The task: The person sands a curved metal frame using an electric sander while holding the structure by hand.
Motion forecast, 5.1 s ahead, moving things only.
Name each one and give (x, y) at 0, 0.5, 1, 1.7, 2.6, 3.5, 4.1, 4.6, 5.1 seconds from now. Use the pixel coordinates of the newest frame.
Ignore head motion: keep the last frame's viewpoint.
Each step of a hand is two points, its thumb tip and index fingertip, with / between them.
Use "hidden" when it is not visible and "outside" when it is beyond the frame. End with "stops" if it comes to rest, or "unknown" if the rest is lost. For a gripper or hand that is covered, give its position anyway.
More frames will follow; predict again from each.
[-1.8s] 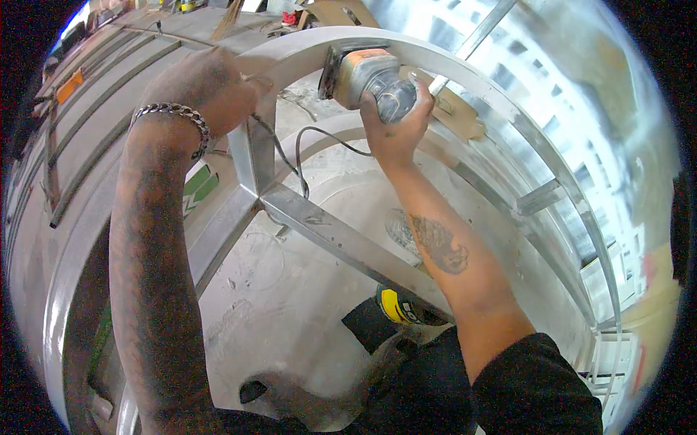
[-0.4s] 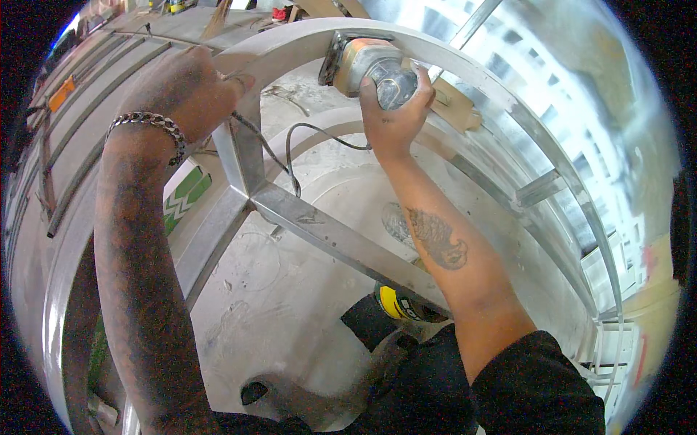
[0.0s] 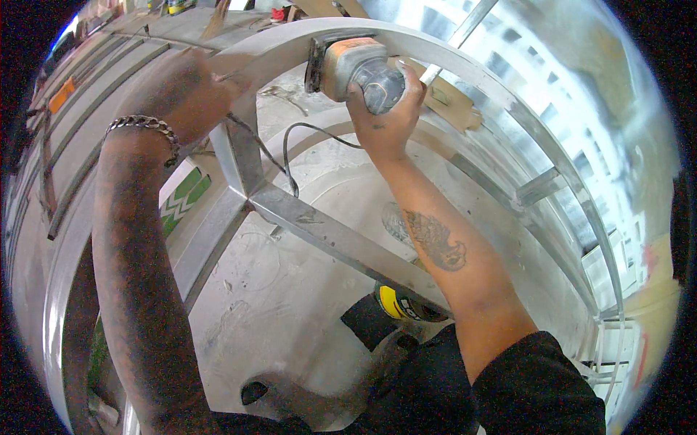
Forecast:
gray and orange corded palm sander: (355, 71) (373, 68) (387, 65) (365, 64) (368, 65) (396, 65) (396, 62) (381, 62) (366, 63)
left hand: (233, 74)/(207, 76) (236, 76)/(191, 75) (236, 81)/(197, 75) (236, 68)/(198, 74) (238, 80)/(212, 86) (233, 78)/(196, 76) stops
right hand: (346, 86)/(401, 59) (362, 77)/(417, 59) (381, 72)/(433, 64) (358, 76)/(411, 55) (365, 74)/(420, 59) (384, 72)/(436, 61) (390, 70)/(443, 63) (374, 70)/(427, 54) (358, 74)/(411, 51)

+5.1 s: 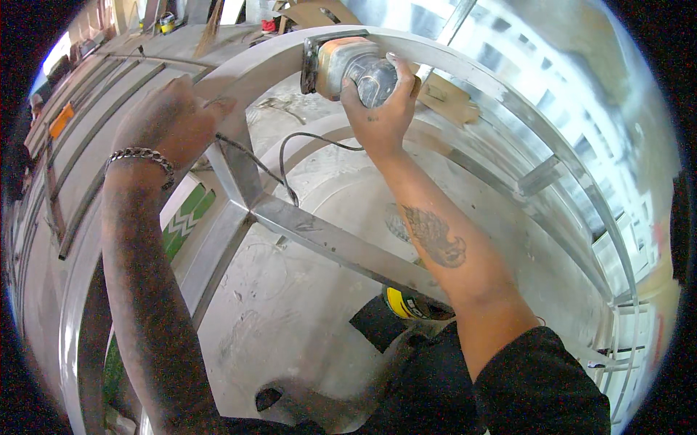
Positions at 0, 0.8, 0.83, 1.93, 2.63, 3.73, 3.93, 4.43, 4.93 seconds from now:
gray and orange corded palm sander: (350, 70) (367, 63) (370, 62) (342, 61) (371, 66) (368, 66) (372, 65) (352, 70) (333, 77)
right hand: (343, 81)/(393, 53) (359, 71)/(412, 51) (361, 70)/(416, 51) (340, 70)/(394, 44) (364, 72)/(416, 58) (363, 73)/(415, 55) (363, 73)/(415, 55) (347, 78)/(398, 55) (330, 91)/(377, 61)

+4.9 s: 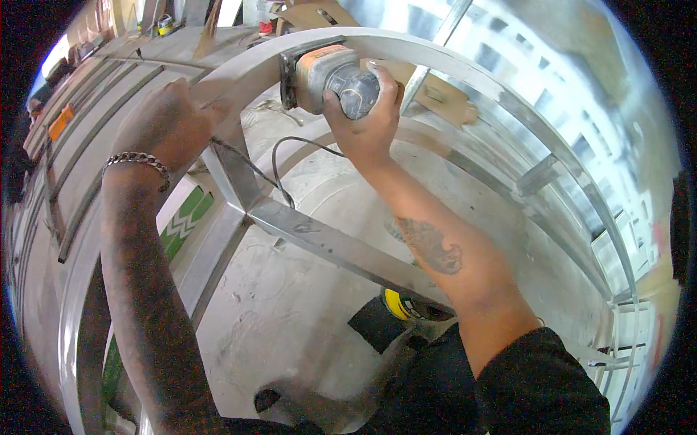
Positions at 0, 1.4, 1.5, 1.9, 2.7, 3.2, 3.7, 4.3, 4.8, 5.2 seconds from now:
gray and orange corded palm sander: (329, 79) (367, 64) (362, 64) (373, 63) (365, 68) (354, 67) (334, 72) (353, 66) (385, 63) (392, 63)
left hand: (219, 106)/(186, 111) (214, 107)/(187, 104) (213, 109)/(187, 104) (214, 105)/(187, 102) (216, 99)/(183, 101) (218, 94)/(179, 98) (212, 101)/(190, 99) (216, 96)/(182, 100) (217, 99)/(186, 100) (213, 102)/(188, 102)
right hand: (326, 93)/(372, 63) (364, 70)/(415, 55) (359, 71)/(409, 53) (367, 70)/(419, 55) (357, 75)/(409, 55) (350, 74)/(402, 52) (332, 83)/(380, 52) (346, 74)/(396, 49) (379, 68)/(429, 57) (389, 67)/(440, 65)

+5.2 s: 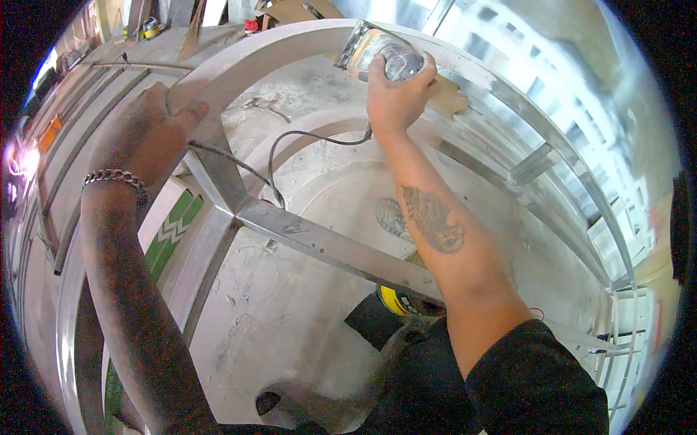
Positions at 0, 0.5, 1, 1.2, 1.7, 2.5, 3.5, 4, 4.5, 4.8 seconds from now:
gray and orange corded palm sander: (379, 54) (357, 54) (333, 57) (335, 56) (364, 49) (360, 51) (332, 64) (308, 79) (326, 67) (339, 64)
right hand: (376, 58)/(429, 54) (351, 60)/(408, 44) (328, 66)/(381, 38) (328, 66)/(382, 37) (357, 56)/(411, 38) (355, 55)/(410, 37) (327, 76)/(377, 44) (306, 103)/(345, 59) (321, 87)/(361, 50) (333, 84)/(369, 49)

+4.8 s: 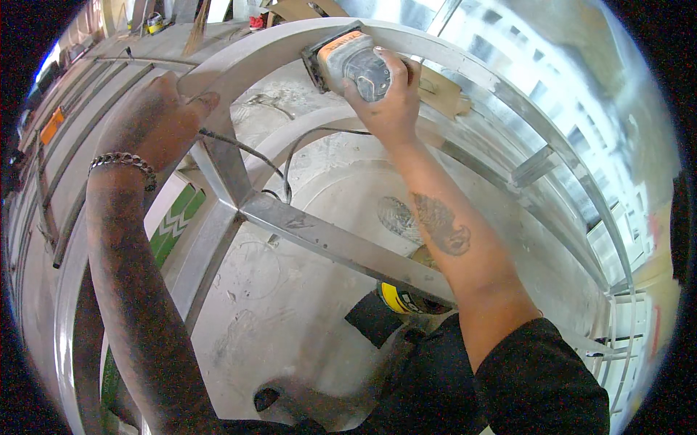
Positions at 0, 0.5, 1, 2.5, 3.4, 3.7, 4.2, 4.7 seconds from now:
gray and orange corded palm sander: (347, 62) (371, 60) (367, 61) (378, 59) (327, 67) (310, 73) (315, 72) (344, 62)
right hand: (340, 81)/(377, 48) (366, 76)/(401, 49) (364, 81)/(393, 52) (373, 75)/(407, 48) (335, 94)/(353, 54) (320, 103)/(337, 61) (323, 104)/(340, 62) (342, 85)/(372, 47)

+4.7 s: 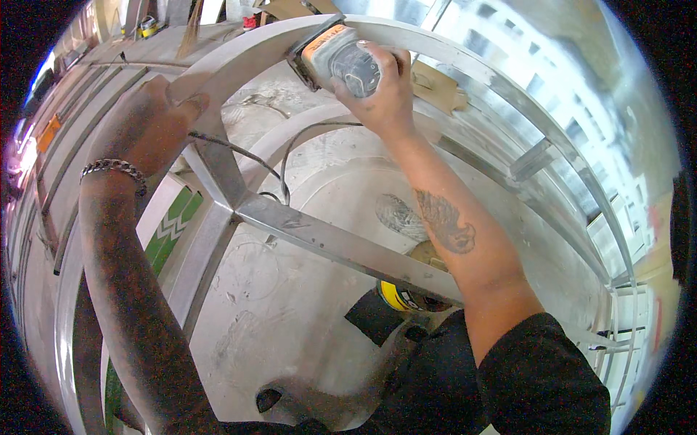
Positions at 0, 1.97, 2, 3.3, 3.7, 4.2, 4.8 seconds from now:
gray and orange corded palm sander: (335, 59) (331, 60) (333, 60) (330, 62) (305, 72) (307, 70) (343, 55)
left hand: (196, 93)/(168, 93) (194, 98)/(168, 96) (196, 99)/(169, 95) (195, 100)/(171, 93) (178, 113)/(182, 94) (197, 100)/(167, 100) (195, 92)/(168, 96)
right hand: (335, 82)/(363, 43) (335, 89)/(356, 47) (336, 87)/(359, 45) (334, 86)/(357, 46) (314, 98)/(332, 53) (316, 99)/(333, 56) (337, 78)/(372, 39)

